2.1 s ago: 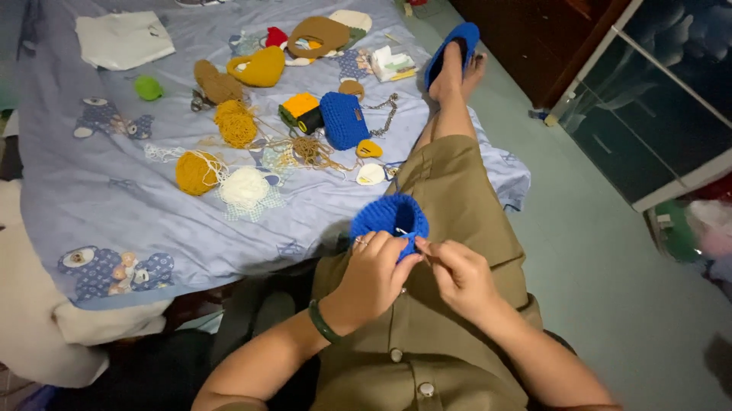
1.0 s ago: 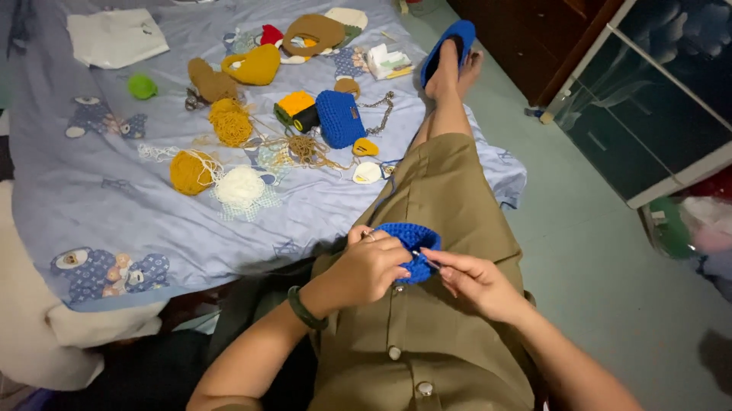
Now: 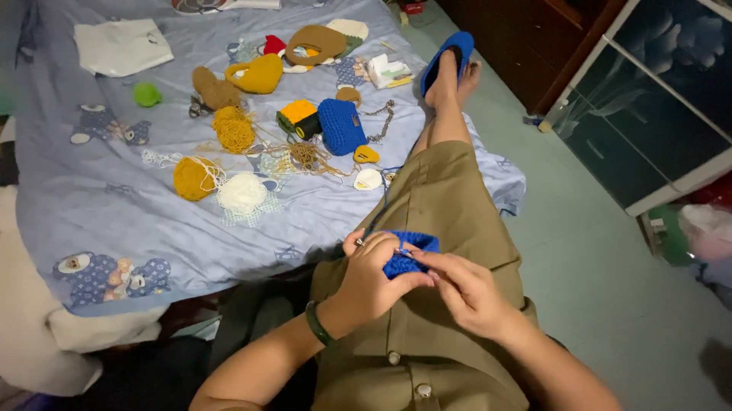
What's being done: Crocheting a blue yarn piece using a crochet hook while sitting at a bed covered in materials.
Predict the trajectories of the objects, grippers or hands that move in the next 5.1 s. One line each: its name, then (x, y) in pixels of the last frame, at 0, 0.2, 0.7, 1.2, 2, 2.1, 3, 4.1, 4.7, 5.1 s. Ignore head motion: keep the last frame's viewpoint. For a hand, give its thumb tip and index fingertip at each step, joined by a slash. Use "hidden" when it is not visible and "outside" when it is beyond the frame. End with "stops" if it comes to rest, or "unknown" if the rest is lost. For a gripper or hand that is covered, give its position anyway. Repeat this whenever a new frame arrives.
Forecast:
round blue crochet piece: (409, 252) (407, 279) (393, 313) (401, 304) (414, 296) (414, 293) (406, 269) (398, 238) (412, 241) (418, 247)
pink-handled crochet hook: (426, 265) (432, 264) (448, 283) (443, 275) (436, 275) (427, 273) (443, 277) (451, 279) (432, 268) (443, 269)
left hand: (431, 280)/(414, 252) (417, 275)/(402, 261) (407, 307)/(400, 288) (406, 290)/(395, 275) (418, 285)/(398, 277) (420, 286)/(401, 279) (407, 283)/(397, 277) (410, 278)/(401, 280) (411, 272)/(407, 263) (410, 263)/(420, 235)
right hand: (438, 274)/(419, 257) (448, 271)/(437, 263) (462, 278)/(462, 290) (451, 273)/(436, 270) (448, 273)/(420, 266) (439, 271)/(413, 264) (471, 283)/(434, 276) (471, 286)/(435, 275) (448, 279)/(426, 261) (450, 271)/(432, 253)

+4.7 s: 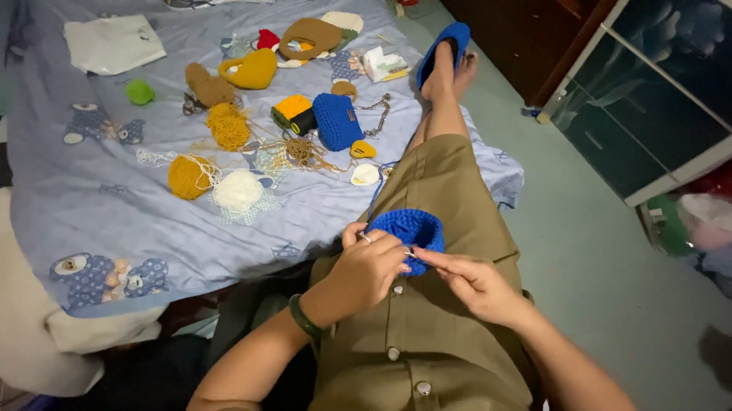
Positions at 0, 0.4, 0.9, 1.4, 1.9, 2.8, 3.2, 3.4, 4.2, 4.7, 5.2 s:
round blue crochet piece: (409, 236) (415, 242) (408, 279) (400, 293) (417, 288) (403, 285) (399, 272) (386, 239) (395, 237) (410, 260) (405, 272)
pink-handled crochet hook: (430, 263) (440, 263) (429, 265) (448, 273) (450, 277) (435, 274) (437, 281) (433, 264) (447, 277) (435, 262) (428, 273)
left hand: (409, 268)/(404, 258) (407, 258)/(417, 230) (425, 276)/(411, 260) (412, 290)/(405, 274) (423, 285)/(400, 277) (404, 297)/(401, 282) (398, 294)/(393, 281) (404, 274)/(392, 264) (409, 278)/(396, 284) (413, 270)/(415, 263) (406, 283)/(407, 254)
right hand: (446, 274)/(423, 256) (448, 266)/(429, 248) (435, 272)/(421, 255) (466, 271)/(464, 279) (458, 272)/(438, 264) (449, 277)/(426, 271) (460, 277)/(428, 280) (455, 271)/(430, 264) (464, 285)/(434, 276) (442, 264)/(428, 247) (435, 281)/(418, 266)

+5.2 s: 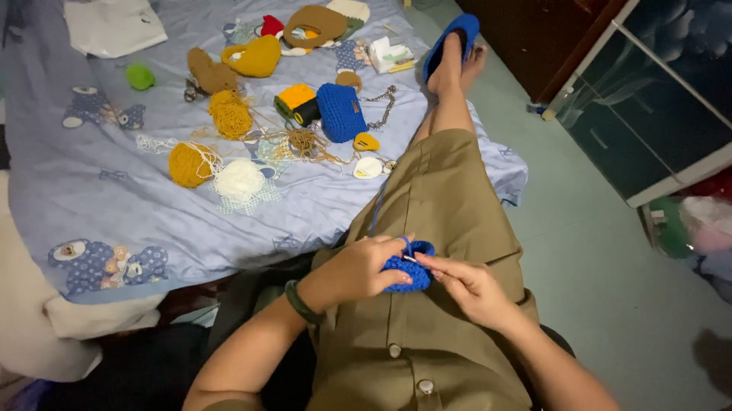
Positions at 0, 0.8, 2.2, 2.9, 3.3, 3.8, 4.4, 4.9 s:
round blue crochet piece: (407, 266) (413, 262) (414, 275) (406, 267) (391, 227) (406, 233) (412, 247) (411, 266)
pink-handled crochet hook: (430, 267) (435, 263) (435, 266) (441, 277) (436, 259) (429, 242) (443, 262) (438, 268)
left hand: (409, 277)/(410, 248) (419, 269)/(403, 263) (417, 289)/(407, 273) (409, 287)/(407, 273) (410, 269)/(399, 253) (409, 247)/(397, 233) (414, 268)/(416, 258) (415, 278)/(418, 274)
right hand: (437, 275)/(420, 260) (439, 266)/(434, 253) (447, 268)/(421, 256) (465, 282)/(436, 279) (455, 272)/(434, 262) (439, 249)/(420, 239) (457, 269)/(436, 257) (447, 275)/(426, 260)

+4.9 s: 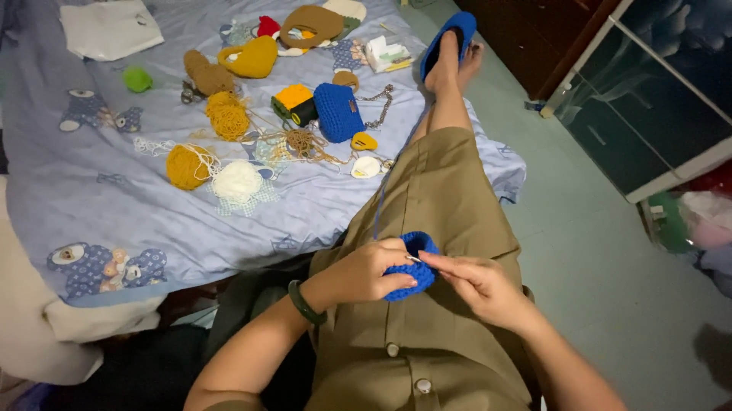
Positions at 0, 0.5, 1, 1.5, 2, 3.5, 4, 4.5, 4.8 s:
round blue crochet piece: (409, 266) (415, 245) (400, 273) (392, 300) (411, 283) (401, 256) (381, 223) (373, 206) (393, 244)
pink-handled crochet hook: (437, 268) (440, 257) (432, 260) (446, 275) (428, 262) (439, 265) (436, 255) (403, 236) (425, 246)
left hand: (414, 279)/(417, 274) (432, 270)/(425, 228) (409, 277)/(399, 266) (399, 289)/(402, 278) (410, 274)/(387, 273) (404, 272)/(401, 263) (399, 256)/(388, 249) (395, 240)/(385, 234) (390, 243)/(383, 235)
right hand: (446, 275)/(425, 261) (446, 262)/(435, 246) (455, 266)/(441, 260) (468, 271)/(460, 278) (435, 263)/(412, 253) (471, 271)/(430, 260) (446, 270)/(422, 257) (413, 247)/(403, 233) (431, 251)/(416, 242)

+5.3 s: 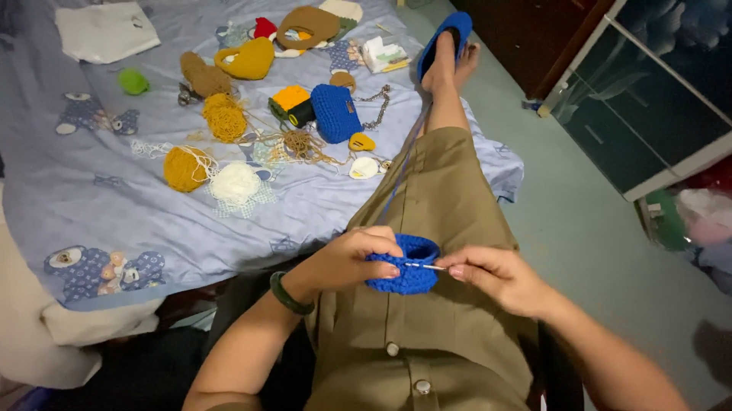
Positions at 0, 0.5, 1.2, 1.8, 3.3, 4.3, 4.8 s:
round blue crochet piece: (404, 264) (403, 265) (403, 279) (407, 294) (423, 263) (404, 244) (407, 238)
pink-handled crochet hook: (439, 268) (434, 263) (430, 265) (451, 291) (468, 251) (448, 225) (444, 232)
left hand: (400, 272)/(402, 267) (399, 274)/(400, 262) (406, 278)/(399, 261) (405, 307)/(406, 289) (427, 278)/(421, 269) (411, 267)/(405, 251) (408, 259)/(402, 252)
right hand: (454, 264)/(436, 266) (448, 264)/(433, 253) (447, 274)/(440, 271) (461, 278)/(473, 304) (448, 256)/(481, 279) (433, 237)/(445, 226) (423, 257)/(425, 216)

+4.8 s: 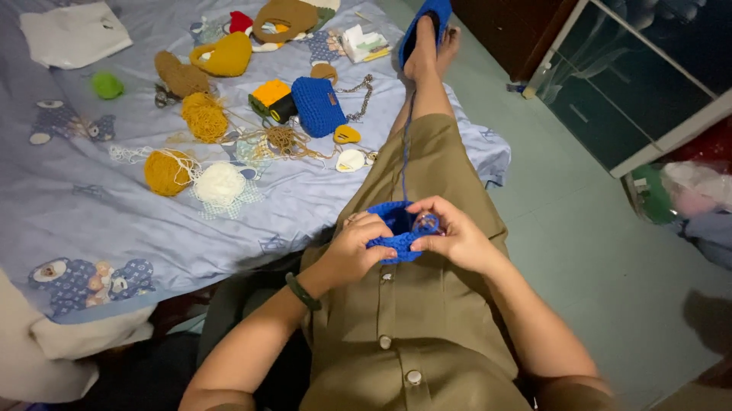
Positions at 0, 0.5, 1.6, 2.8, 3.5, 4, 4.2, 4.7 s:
round blue crochet piece: (396, 232) (405, 245) (403, 241) (424, 205) (428, 204) (395, 255) stops
pink-handled crochet hook: (432, 224) (437, 253) (441, 232) (461, 230) (465, 229) (430, 245) (432, 256) (429, 259)
left hand: (398, 253)/(392, 247) (410, 263)/(404, 254) (336, 205)/(344, 199) (309, 259)/(305, 254) (318, 256)/(315, 248) (380, 248)/(388, 228) (389, 272)/(390, 266) (386, 261)/(390, 260)
right hand: (413, 250)/(413, 209) (419, 263)/(417, 254) (431, 233)/(430, 237) (453, 208)/(452, 207) (459, 201)/(460, 209) (417, 261)/(413, 253) (416, 276)/(417, 270) (414, 285)/(411, 261)

